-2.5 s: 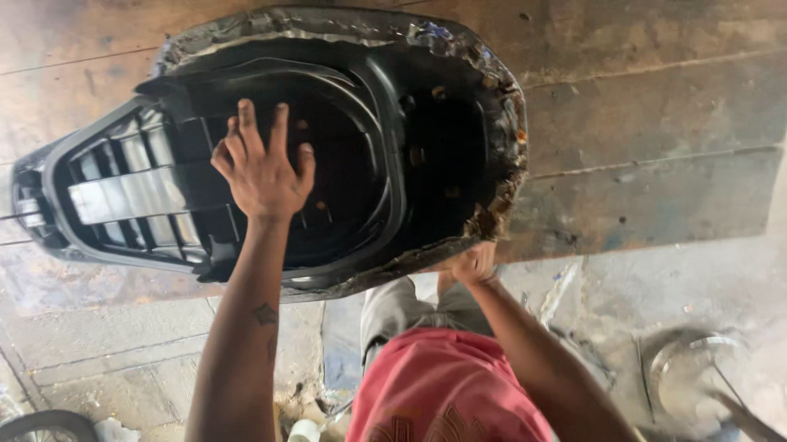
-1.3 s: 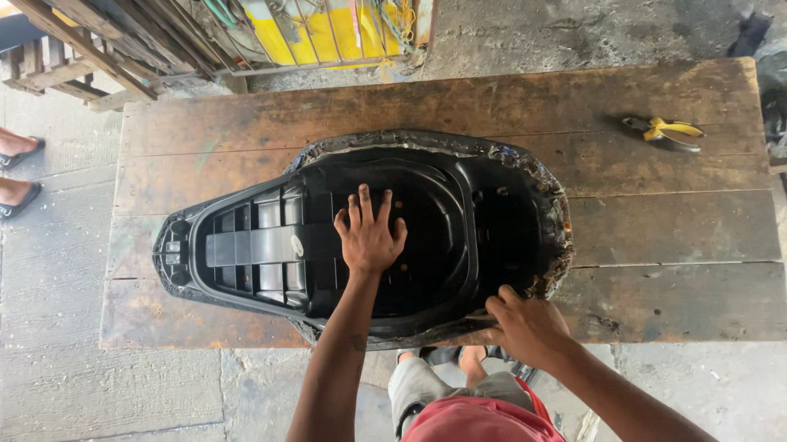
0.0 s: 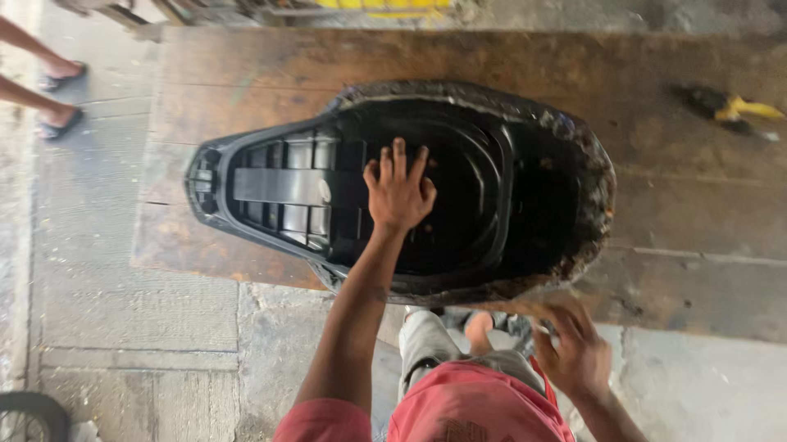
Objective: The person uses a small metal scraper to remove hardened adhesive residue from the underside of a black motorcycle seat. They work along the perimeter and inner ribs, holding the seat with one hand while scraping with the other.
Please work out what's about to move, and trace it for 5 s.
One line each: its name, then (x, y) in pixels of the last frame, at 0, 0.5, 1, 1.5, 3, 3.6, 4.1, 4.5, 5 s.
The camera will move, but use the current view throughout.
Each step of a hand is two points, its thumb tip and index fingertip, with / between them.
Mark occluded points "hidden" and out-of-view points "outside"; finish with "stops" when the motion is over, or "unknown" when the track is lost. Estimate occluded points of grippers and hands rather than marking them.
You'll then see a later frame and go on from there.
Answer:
small metal scraper: (541, 324) (506, 334) (512, 334) (518, 340) (534, 328) (537, 317) (531, 317) (532, 323) (541, 330)
left hand: (424, 182)/(421, 152) (431, 181)/(428, 152) (448, 234)/(445, 204) (481, 329)/(481, 300) (485, 327)/(493, 310) (441, 202)/(434, 170) (449, 207)/(444, 172) stops
right hand: (541, 331)/(543, 316) (513, 329)/(507, 312) (507, 323)/(508, 311) (507, 334)/(512, 319) (533, 338)/(539, 323) (536, 323)/(541, 319) (534, 322)/(538, 324) (538, 333)/(540, 331) (541, 333)/(543, 332)

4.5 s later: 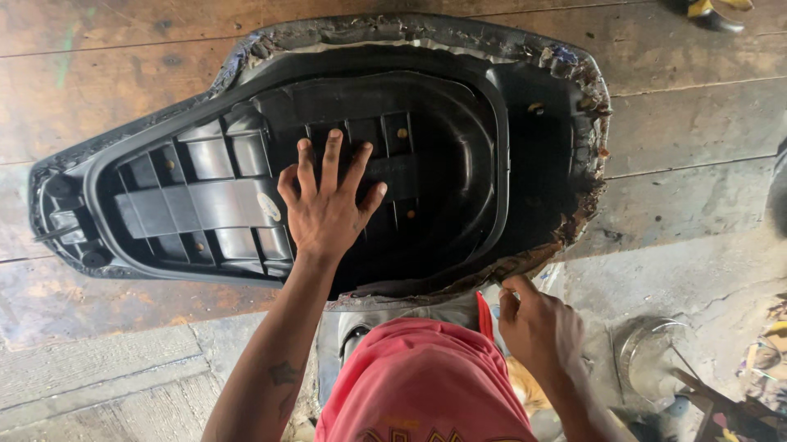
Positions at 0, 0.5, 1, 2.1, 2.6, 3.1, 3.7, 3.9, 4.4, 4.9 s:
black motorcycle seat: (342, 172) (338, 177) (347, 174) (368, 197) (359, 201) (362, 196) (412, 160) (409, 164) (420, 160) (430, 163)
small metal scraper: (499, 285) (510, 290) (506, 287) (525, 278) (521, 276) (525, 272) (597, 205) (574, 248) (512, 265) (501, 275)
left hand: (383, 186)/(365, 148) (382, 187)/(364, 151) (381, 188)/(364, 152) (331, 219)/(307, 188) (430, 320)/(424, 296) (433, 320)/(437, 311) (417, 294)/(417, 292) (370, 306)/(365, 306) (299, 176)/(271, 146) (298, 181)/(267, 147)
right hand: (508, 295)/(509, 291) (511, 294)/(512, 291) (508, 292)/(511, 289) (514, 286)/(515, 285) (489, 287)/(513, 287) (490, 286)/(516, 279) (573, 215)/(591, 201) (554, 252)/(572, 229) (511, 267)/(512, 257) (505, 280)/(510, 281)

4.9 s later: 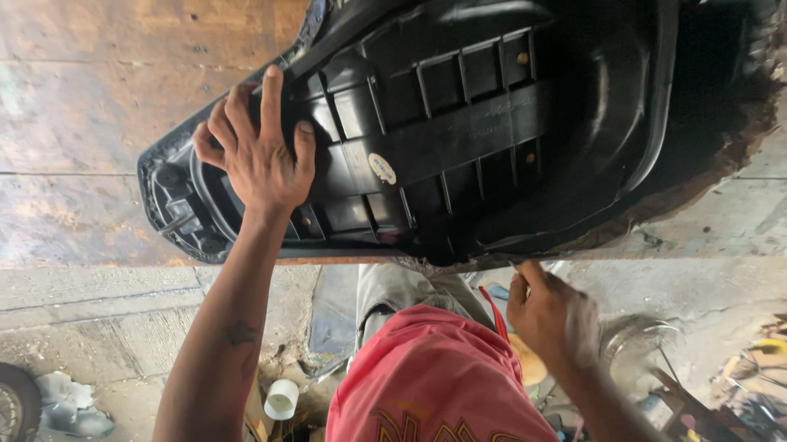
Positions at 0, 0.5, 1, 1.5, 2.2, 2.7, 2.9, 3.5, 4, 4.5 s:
black motorcycle seat: (470, 129) (466, 116) (466, 122) (470, 111) (465, 111) (464, 110) (463, 112) (471, 109) (489, 101) (491, 96)
small metal scraper: (518, 270) (523, 260) (517, 259) (520, 249) (492, 264) (490, 267) (487, 267) (485, 288) (495, 259) (489, 271)
left hand: (304, 121)/(269, 70) (288, 124)/(259, 67) (296, 126)/(273, 66) (281, 113)/(259, 47) (284, 113)/(257, 53) (289, 119)/(262, 53) (295, 117)/(267, 54) (293, 108)/(267, 49) (298, 108)/(278, 37) (306, 86)/(274, 19)
right hand: (520, 277)/(525, 279) (526, 269)/(530, 266) (518, 262)/(521, 263) (527, 258)/(531, 262) (491, 270)/(498, 267) (492, 270)/(496, 270) (487, 270)/(494, 269) (478, 284)/(484, 279) (498, 266)/(503, 270) (485, 272)/(494, 269)

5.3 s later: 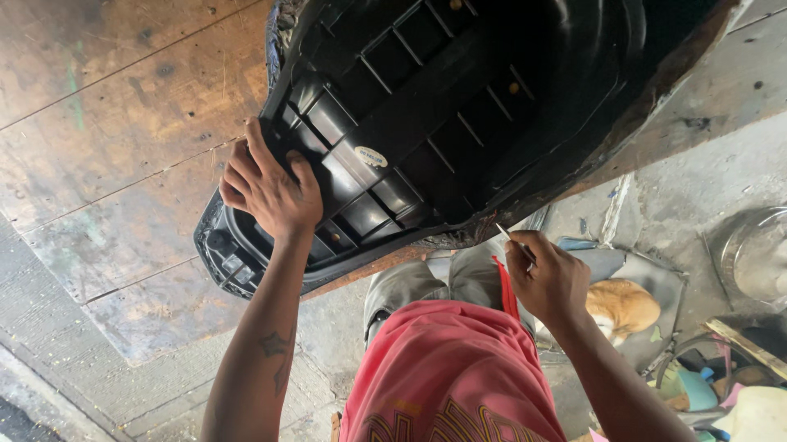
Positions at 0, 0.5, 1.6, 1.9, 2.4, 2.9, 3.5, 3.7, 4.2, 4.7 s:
black motorcycle seat: (449, 96) (452, 97) (450, 98) (457, 96) (447, 102) (453, 105) (446, 99) (444, 99) (429, 132) (448, 106)
small metal scraper: (509, 237) (508, 235) (502, 243) (503, 239) (502, 251) (502, 245) (497, 240) (502, 239) (499, 259) (503, 244)
left hand: (294, 159)/(247, 121) (293, 157)/(247, 116) (295, 159)/(249, 122) (297, 158)/(248, 119) (291, 154)/(245, 120) (294, 159)/(248, 121) (292, 157)/(249, 123) (293, 157)/(247, 119) (288, 184)/(245, 150) (299, 169)/(252, 135)
right hand: (507, 244)/(516, 240) (508, 235)/(509, 228) (507, 251)/(512, 248) (512, 246)/(513, 253) (500, 259)/(507, 254) (505, 251)/(508, 249) (497, 251)/(502, 247) (501, 242)/(506, 239) (514, 236)/(513, 229) (500, 250)/(511, 250)

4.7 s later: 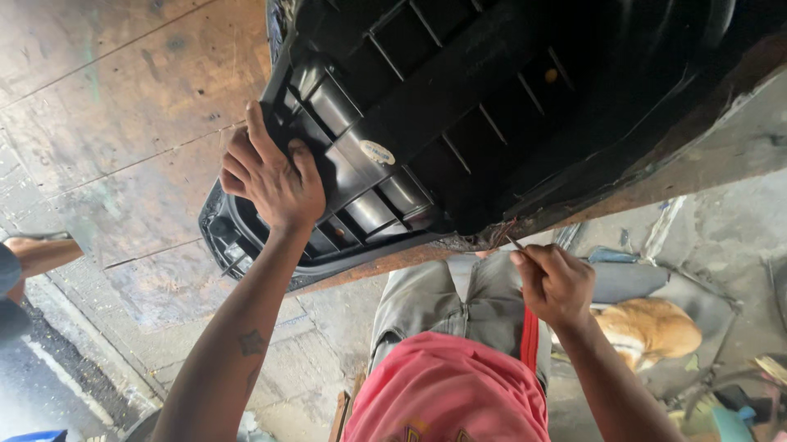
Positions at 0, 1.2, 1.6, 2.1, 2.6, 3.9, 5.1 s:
black motorcycle seat: (467, 86) (425, 120) (420, 131) (419, 118) (404, 119) (401, 101) (388, 107)
small metal scraper: (518, 247) (516, 240) (507, 256) (502, 239) (502, 216) (507, 211) (494, 186)
left hand: (299, 150)/(248, 108) (319, 173)/(275, 142) (320, 168)/(276, 136) (326, 164)/(282, 130) (312, 164)/(268, 142) (308, 164)/(262, 139) (311, 158)/(259, 132)
right hand: (514, 253)/(526, 255) (518, 248)/(524, 247) (499, 254)/(507, 254) (501, 244)/(509, 247) (500, 220)/(506, 216) (508, 218)/(515, 192) (495, 190)/(494, 191)

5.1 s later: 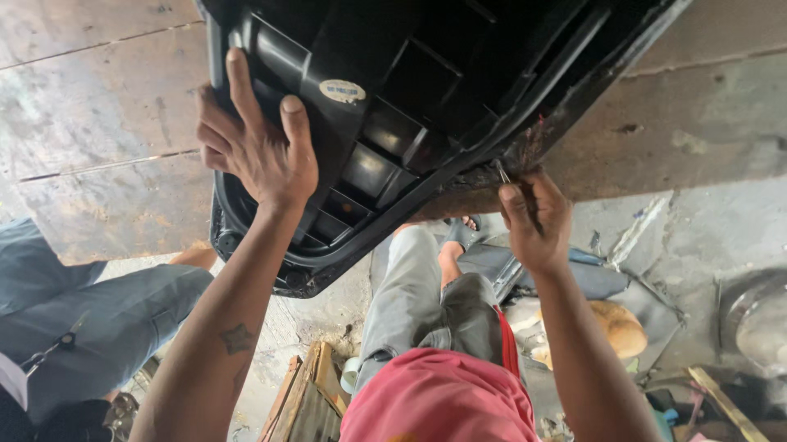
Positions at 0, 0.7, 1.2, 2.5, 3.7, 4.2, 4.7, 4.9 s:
black motorcycle seat: (400, 55) (418, 63) (431, 69) (452, 59) (436, 71) (444, 69) (451, 76) (441, 68)
small metal scraper: (504, 177) (536, 231) (532, 220) (534, 225) (525, 236) (504, 219) (514, 231) (530, 221)
right hand: (505, 182)/(502, 183) (536, 233)/(549, 227) (533, 227)/(544, 230) (531, 230)/(539, 215) (518, 234)/(530, 235) (498, 220)/(508, 221) (512, 225)/(523, 225) (526, 223)/(532, 226)

